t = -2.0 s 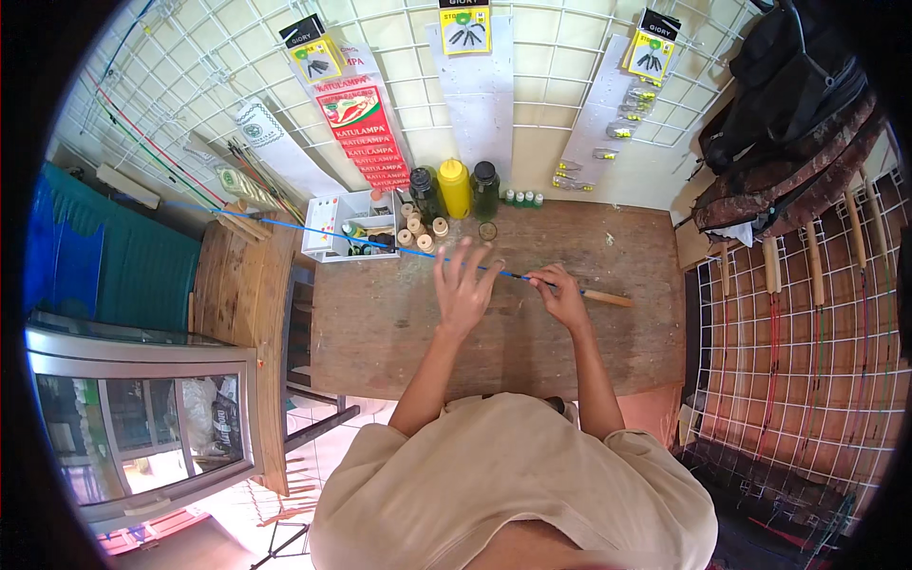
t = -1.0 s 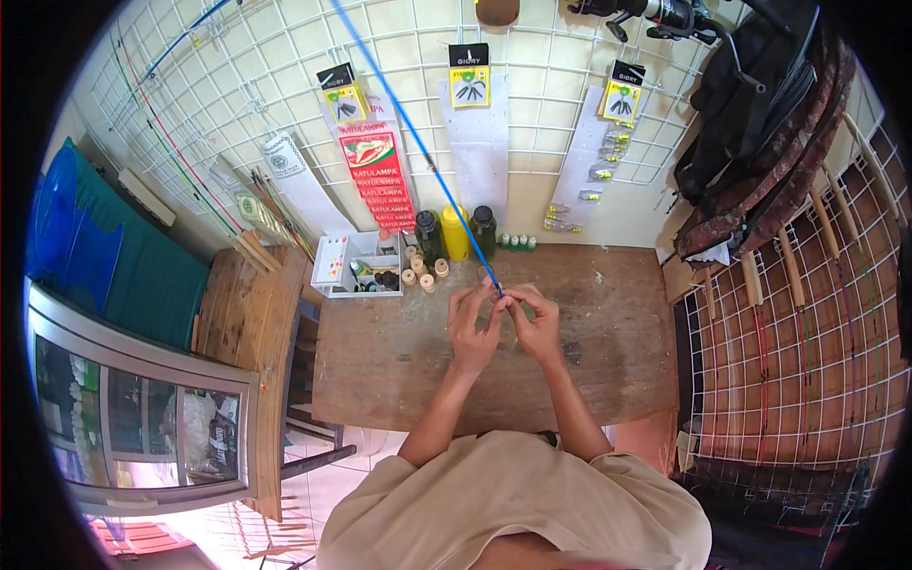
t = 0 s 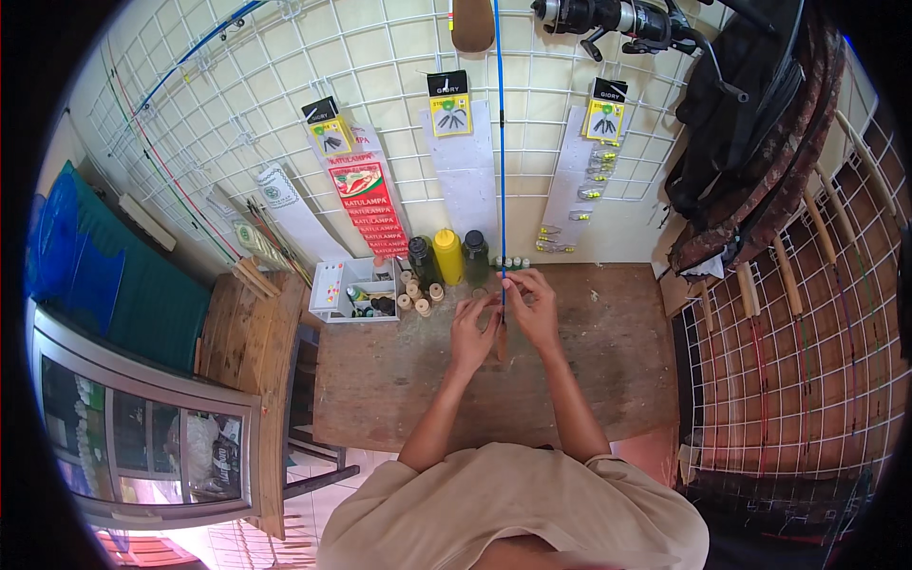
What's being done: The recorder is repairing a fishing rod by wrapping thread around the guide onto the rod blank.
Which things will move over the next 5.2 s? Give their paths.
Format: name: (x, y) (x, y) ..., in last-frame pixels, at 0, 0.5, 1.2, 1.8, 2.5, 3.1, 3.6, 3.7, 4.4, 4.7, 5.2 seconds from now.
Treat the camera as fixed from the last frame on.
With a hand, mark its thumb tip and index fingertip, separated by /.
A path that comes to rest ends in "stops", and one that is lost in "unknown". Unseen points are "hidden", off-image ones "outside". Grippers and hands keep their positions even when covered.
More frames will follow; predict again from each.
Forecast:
blue fishing rod with wooden handle: (503, 211) (469, 215) (464, 229) stops
small wooden thread spool: (422, 305) (422, 305) (422, 305) (422, 305) (422, 305) (422, 305) (422, 305) (421, 309) (414, 328) (428, 329) (443, 335)
left hand: (497, 311)/(496, 296) (482, 310)/(479, 301) (460, 319)/(457, 306) (409, 326)/(411, 317) (422, 313)/(422, 290) (417, 313)/(418, 293) (412, 319)/(411, 301) (415, 324)/(412, 303) (424, 342)/(418, 319) (437, 344)/(426, 327) (450, 351)/(438, 336)
right hand: (506, 283)/(503, 273) (494, 293)/(491, 280) (485, 316)/(487, 301) (427, 319)/(424, 310) (449, 309)/(446, 284) (445, 308)/(441, 290) (434, 319)/(436, 300) (432, 320)/(434, 303) (431, 342)/(430, 319) (444, 340)/(448, 334) (460, 343)/(461, 339)

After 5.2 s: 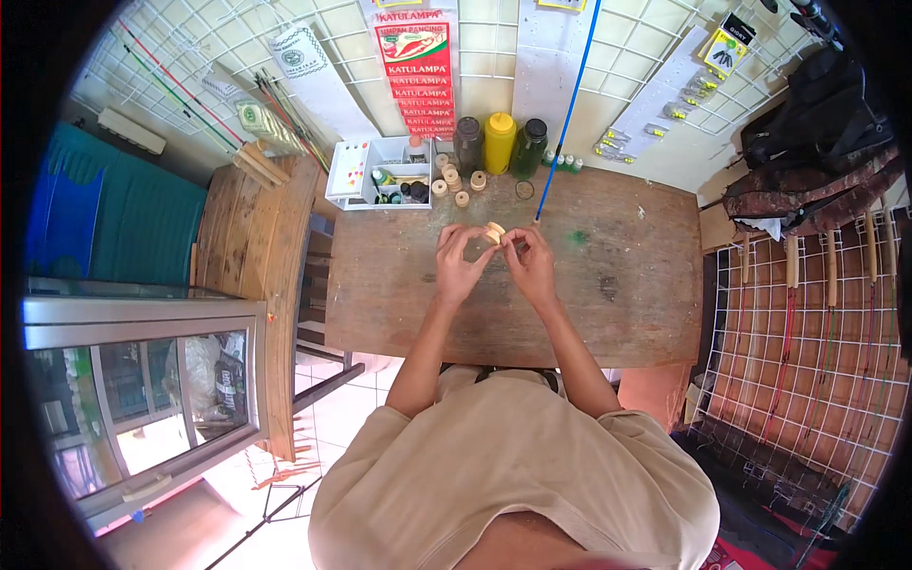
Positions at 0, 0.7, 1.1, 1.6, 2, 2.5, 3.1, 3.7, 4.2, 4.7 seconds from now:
small wooden thread spool: (494, 232) (489, 231) (494, 225) (474, 223) (489, 231) (498, 234) (500, 229) (499, 226) (482, 225) (466, 222)
left hand: (493, 250)/(483, 232) (485, 244)/(484, 226) (487, 242)/(490, 226) (474, 238)/(471, 214) (487, 242)/(487, 220) (494, 248)/(495, 227) (498, 242)/(495, 222) (497, 235)/(497, 215) (482, 231)/(481, 210) (467, 228)/(468, 205)
right hand: (505, 242)/(507, 238) (502, 236)/(504, 229) (505, 232)/(510, 227) (524, 228)/(529, 225) (518, 238)/(521, 233) (559, 228)/(564, 225) (511, 256)/(509, 241) (507, 248)/(508, 233) (527, 229)/(530, 228) (545, 219)/(546, 218)

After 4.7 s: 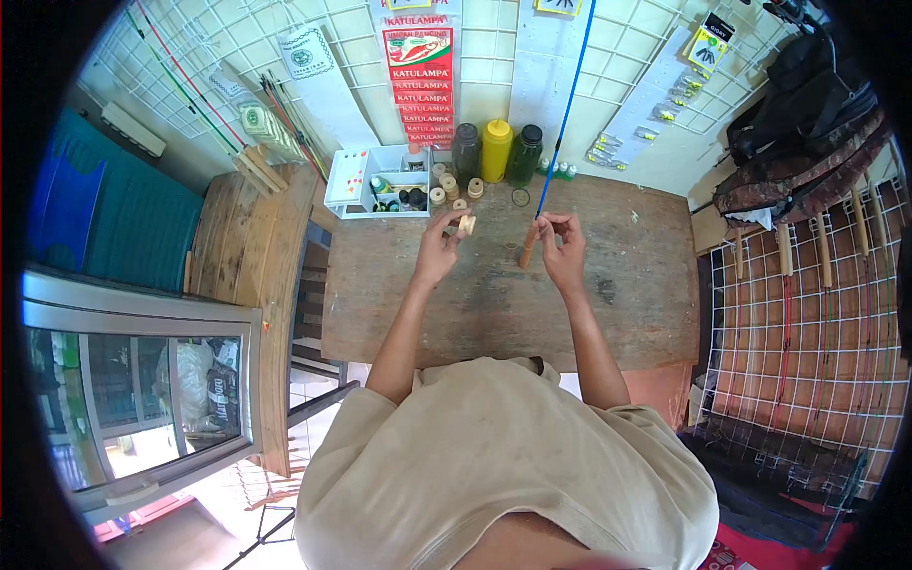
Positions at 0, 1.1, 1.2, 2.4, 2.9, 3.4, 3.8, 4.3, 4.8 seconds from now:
small wooden thread spool: (466, 225) (482, 224) (482, 225) (480, 223) (440, 201) (450, 192) (471, 198) (440, 190) (435, 183)
left hand: (466, 233)/(467, 211) (482, 234)/(482, 210) (482, 236)/(483, 210) (476, 234)/(471, 200) (444, 209)/(439, 193) (455, 202)/(451, 183) (467, 212)/(466, 187) (439, 197)/(436, 180) (437, 193)/(430, 177)
right hand: (544, 221)/(545, 220) (505, 228)/(495, 198) (506, 229)/(493, 201) (497, 228)/(491, 205) (516, 216)/(508, 209) (481, 216)/(482, 201) (478, 208)/(482, 196) (502, 201)/(497, 197) (505, 220)/(503, 219)

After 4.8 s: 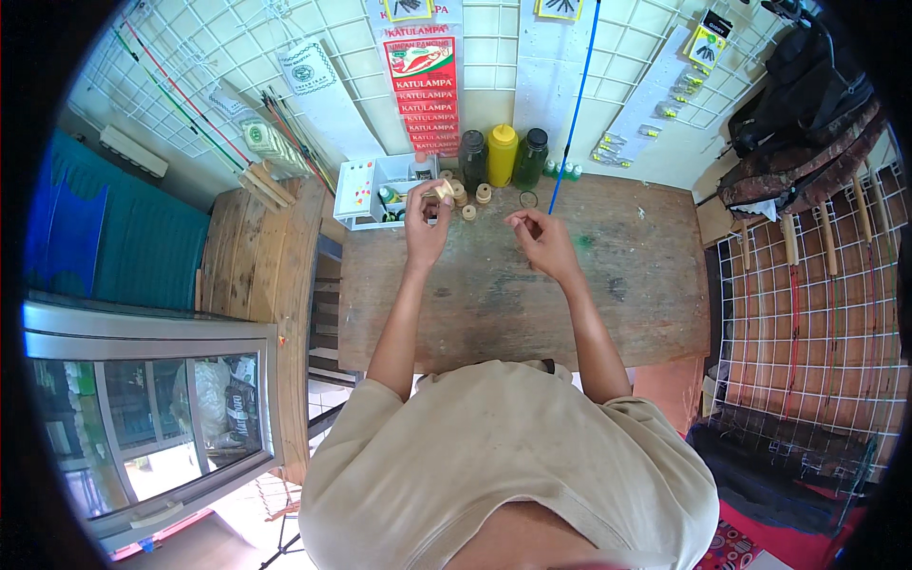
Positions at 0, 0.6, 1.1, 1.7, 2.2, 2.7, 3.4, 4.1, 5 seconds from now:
small wooden thread spool: (443, 191) (491, 217) (569, 240) (581, 225) stops
left hand: (446, 201)/(438, 185) (494, 225)/(489, 200) (564, 250)/(570, 227) (575, 235)/(573, 216) (590, 228)/(587, 203) (651, 213)/(646, 209) (613, 221)/(611, 218) (628, 234)/(631, 230) (592, 229)/(594, 223)
right hand: (515, 225)/(512, 223) (546, 251)/(548, 249) (630, 238)/(626, 238) (658, 228)/(651, 227) (675, 214)/(667, 214) (652, 225)/(646, 224) (673, 218)/(669, 212) (639, 241)/(635, 228) (620, 227)/(618, 222)

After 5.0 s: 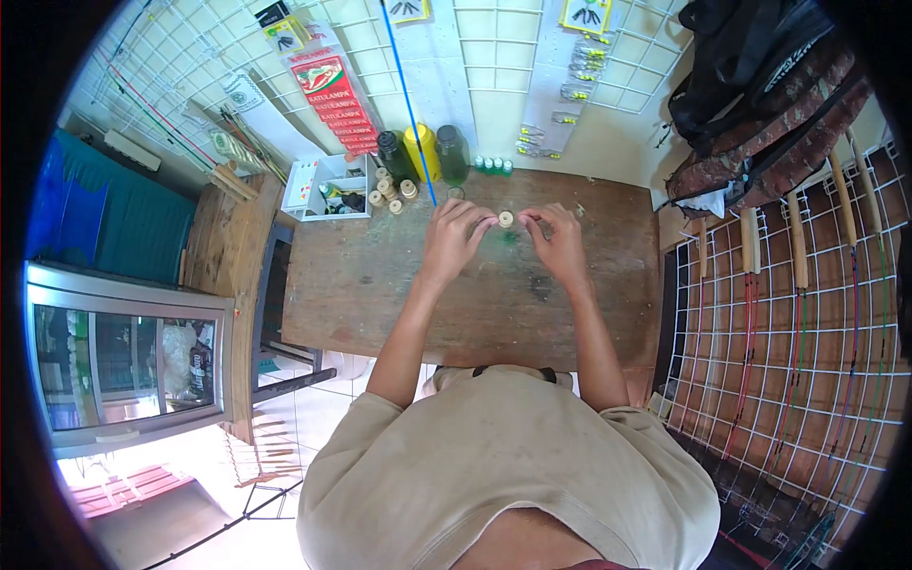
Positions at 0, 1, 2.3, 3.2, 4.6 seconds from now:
blue fishing rod with wooden handle: (413, 123) (413, 123) (430, 115) (415, 98) (401, 109)
left hand: (489, 223)/(490, 217) (440, 209)/(438, 204) (453, 181)/(438, 167) (439, 183)/(440, 170) (421, 180)/(420, 168)
right hand: (523, 222)/(523, 216) (457, 210)/(454, 198) (471, 203)/(471, 196) (452, 186)/(455, 176) (431, 185)/(433, 174)

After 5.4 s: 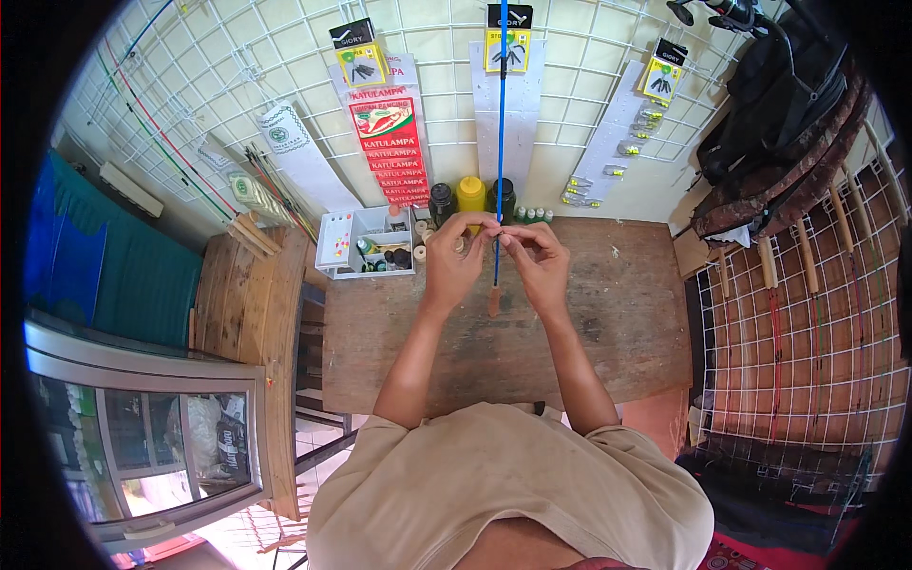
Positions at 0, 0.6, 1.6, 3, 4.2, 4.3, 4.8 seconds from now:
left hand: (492, 228)/(490, 223) (497, 203)/(492, 198) (498, 178)/(493, 163) (507, 125)/(500, 104) (499, 115)/(491, 91) (500, 111)/(492, 89) (498, 105)/(497, 95)
right hand: (502, 238)/(504, 227) (518, 218)/(517, 208) (517, 187)/(520, 170) (518, 142)/(531, 140) (520, 127)/(527, 122) (519, 124)/(526, 117) (517, 116)/(530, 79)

